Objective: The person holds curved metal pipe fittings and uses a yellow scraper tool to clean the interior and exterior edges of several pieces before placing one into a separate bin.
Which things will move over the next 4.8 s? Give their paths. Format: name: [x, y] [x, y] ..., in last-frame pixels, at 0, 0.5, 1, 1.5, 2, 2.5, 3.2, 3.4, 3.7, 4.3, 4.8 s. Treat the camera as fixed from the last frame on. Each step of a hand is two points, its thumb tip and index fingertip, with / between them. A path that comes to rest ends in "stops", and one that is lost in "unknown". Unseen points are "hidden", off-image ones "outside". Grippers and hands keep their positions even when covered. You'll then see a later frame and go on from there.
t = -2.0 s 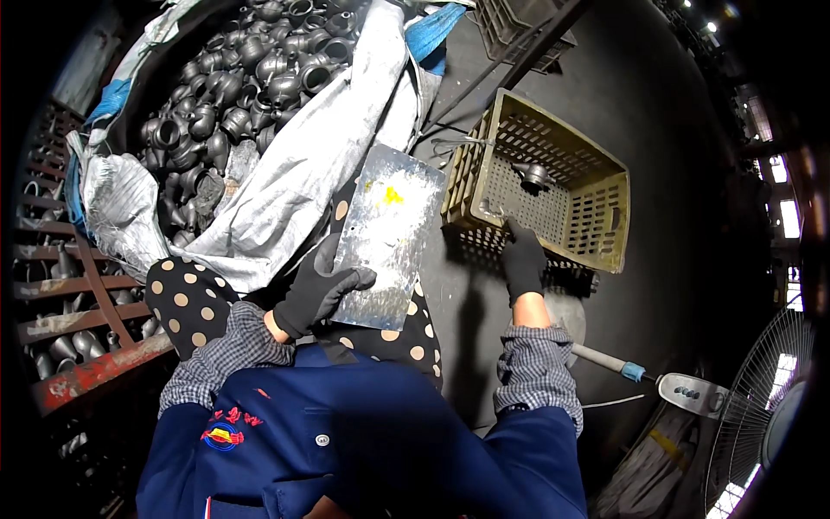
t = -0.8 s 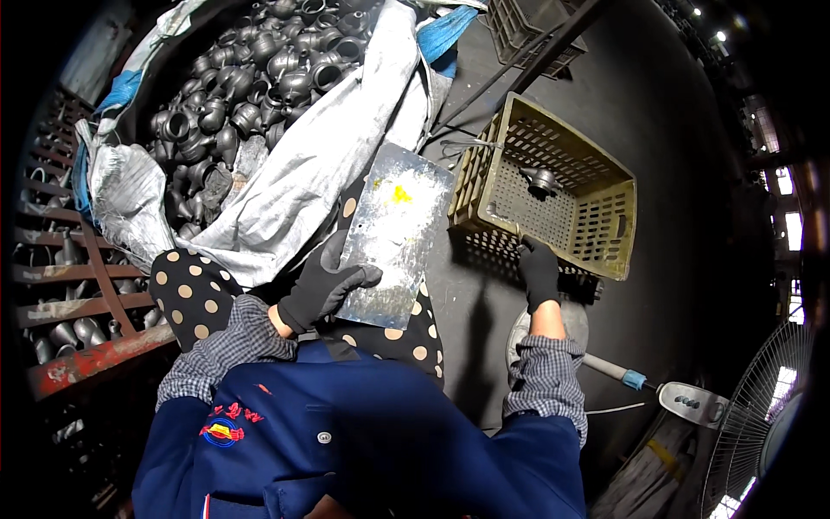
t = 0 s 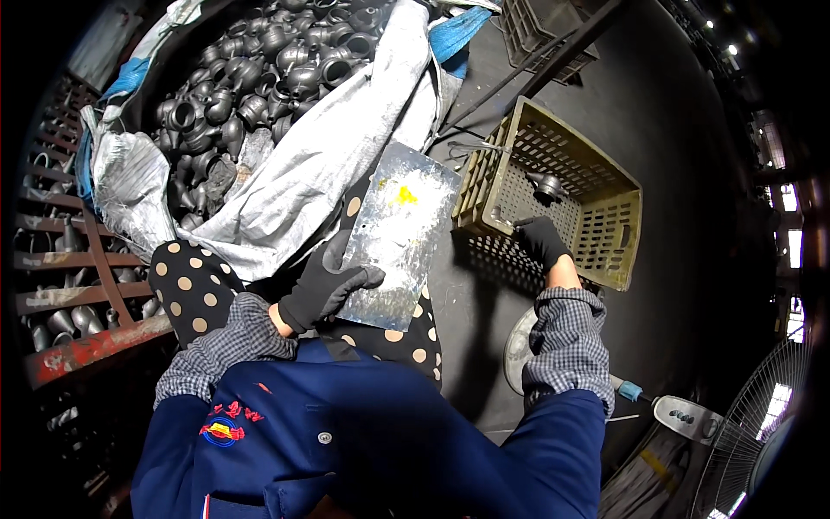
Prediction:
metal plate with yellow putty: [398, 237] [396, 239] [394, 239] [395, 238] [390, 240] [389, 240] [394, 239] [390, 241] [390, 246] [400, 246] [365, 213]
thin metal scraper knife: [508, 224] [497, 231] [491, 231] [428, 238] [433, 218] [434, 160] [451, 169] [439, 165] [441, 178] [450, 175] [455, 147]
left hand: [374, 270]/[373, 238] [374, 272]/[371, 236] [376, 272]/[374, 231] [373, 272]/[369, 233] [371, 273]/[368, 235] [380, 272]/[373, 240] [374, 272]/[372, 245] [378, 271]/[376, 242] [380, 277]/[377, 249] [389, 280]/[378, 243] [343, 260]/[342, 221]
right hand: [514, 229]/[506, 222] [508, 257]/[498, 235] [486, 252]/[485, 230] [442, 267]/[440, 239] [451, 242]/[445, 216] [439, 190]/[439, 162] [462, 194]/[454, 174] [447, 191]/[447, 162] [454, 210]/[446, 180] [473, 197]/[461, 176] [466, 176]/[461, 151]

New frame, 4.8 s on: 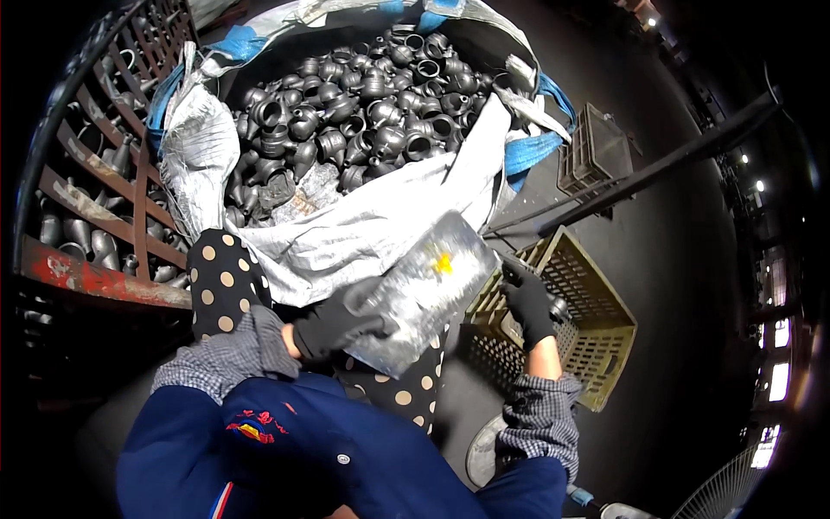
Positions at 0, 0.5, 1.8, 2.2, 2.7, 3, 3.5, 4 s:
metal plate with yellow putty: [421, 293] [347, 214] [345, 201] [343, 198] [339, 197] [336, 198] [329, 188] [330, 185]
thin metal scraper knife: [501, 258] hidden [450, 253] [404, 216] [365, 208] [358, 210] [371, 169] [373, 173]
left hand: [391, 325]/[398, 291] [334, 230]/[334, 209] [335, 217]/[337, 197] [331, 221]/[336, 196] [325, 225]/[331, 199] [324, 228]/[329, 201] [312, 222]/[318, 195] [312, 221]/[316, 194]
right hand: [501, 286]/[504, 263] [437, 236]/[444, 216] [456, 272]/[450, 252] [418, 248]/[412, 217] [384, 237]/[371, 205] [380, 237]/[367, 210] [387, 193]/[383, 176] [388, 198]/[386, 175]

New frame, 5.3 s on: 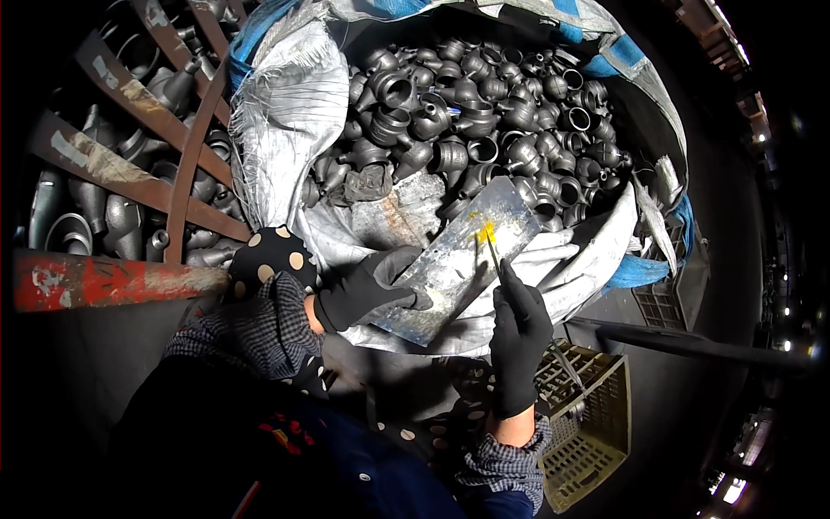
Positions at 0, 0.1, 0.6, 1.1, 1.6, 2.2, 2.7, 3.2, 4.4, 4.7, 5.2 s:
thin metal scraper knife: [495, 256] [492, 251] [483, 250] [491, 255] [485, 255] [502, 267] [482, 260] [510, 275] stops
right hand: [502, 299]/[507, 265] [500, 294]/[505, 260] [493, 294]/[495, 261] [502, 300]/[505, 265] [500, 303]/[496, 260] [509, 314]/[515, 280] [500, 306]/[494, 265] [518, 311]/[524, 281] [512, 316]/[515, 287] stops

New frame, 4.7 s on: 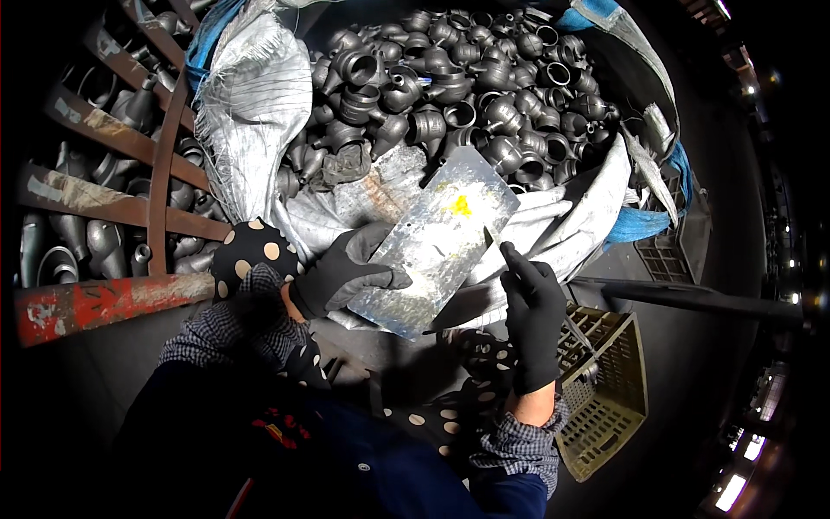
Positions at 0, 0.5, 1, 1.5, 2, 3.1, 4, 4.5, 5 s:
metal plate with yellow putty: [434, 243] [433, 246] [434, 249] [433, 252] [434, 254] stops
thin metal scraper knife: [497, 240] [495, 244] [495, 247] [494, 250] [493, 253] [494, 249] [482, 261] [483, 260] [489, 256]
right hand: [509, 281]/[508, 246] [506, 282]/[505, 252] [507, 288]/[506, 254] [510, 291]/[505, 257] [509, 293]/[505, 258] [509, 286]/[504, 256] [499, 292]/[496, 266] stops

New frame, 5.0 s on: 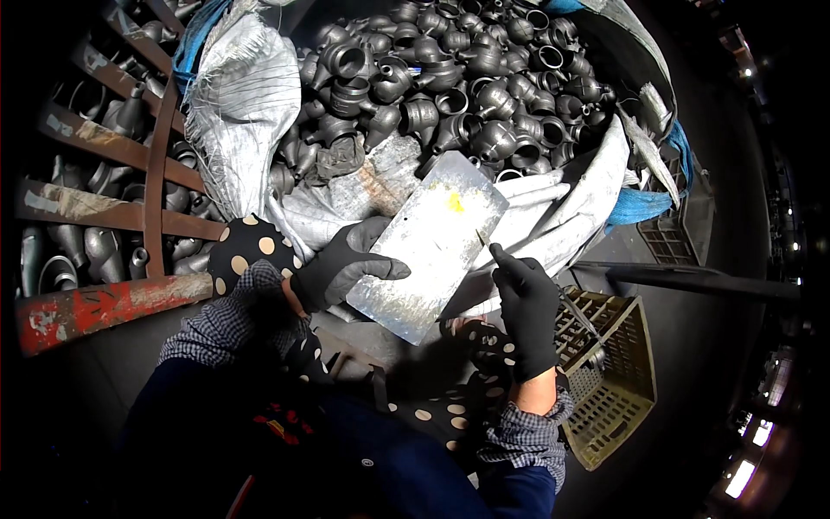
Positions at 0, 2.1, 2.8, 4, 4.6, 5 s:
metal plate with yellow putty: [427, 248] [484, 222] [481, 234] [457, 221] stops
thin metal scraper knife: [486, 241] [524, 241] [529, 242] [520, 236] [509, 232] [517, 233]
left hand: [401, 273]/[410, 227] [460, 202]/[461, 187] [459, 226]/[463, 204] [428, 209]/[428, 200] [437, 226]/[431, 203] [435, 225]/[432, 208]
right hand: [503, 277]/[499, 250] [531, 272]/[533, 247] [538, 262]/[528, 243] [525, 270]/[527, 240] stops

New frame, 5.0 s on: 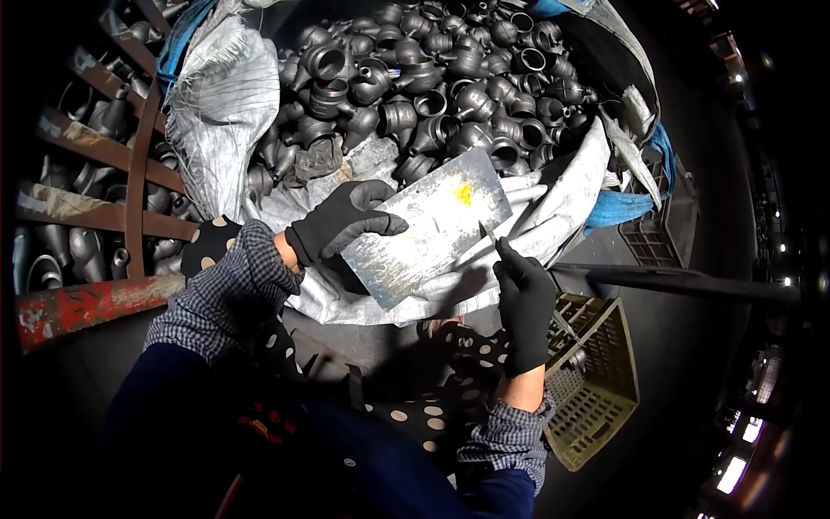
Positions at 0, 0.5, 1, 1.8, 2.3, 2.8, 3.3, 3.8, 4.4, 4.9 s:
metal plate with yellow putty: [425, 228] [422, 230] [444, 238] stops
thin metal scraper knife: [489, 235] [487, 242] [519, 247] [510, 220] [516, 203] [474, 290] [406, 297] [358, 365] [346, 354] [351, 359]
bulb-shaped metal fitting with cross rib: [472, 138] [472, 138] [472, 138] [466, 128] [373, 206] [264, 414] [266, 400] [263, 352] [270, 343] [287, 339]
left hand: [404, 227]/[402, 210] [401, 225]/[397, 208] [433, 231]/[432, 209] [463, 145]/[448, 134] [348, 199]/[347, 174] [281, 311]/[292, 277] [312, 280]/[339, 274] [307, 260]/[356, 263] [288, 260]/[326, 263] [295, 259]/[320, 264]
right hand: [499, 271]/[499, 244] [497, 276]/[497, 250] [519, 267]/[516, 247] [504, 244]/[500, 223] [484, 240]/[482, 199] [413, 298]/[412, 265] [388, 346]/[405, 300] [372, 395]/[361, 363] [374, 388]/[350, 360] [386, 390]/[372, 361]

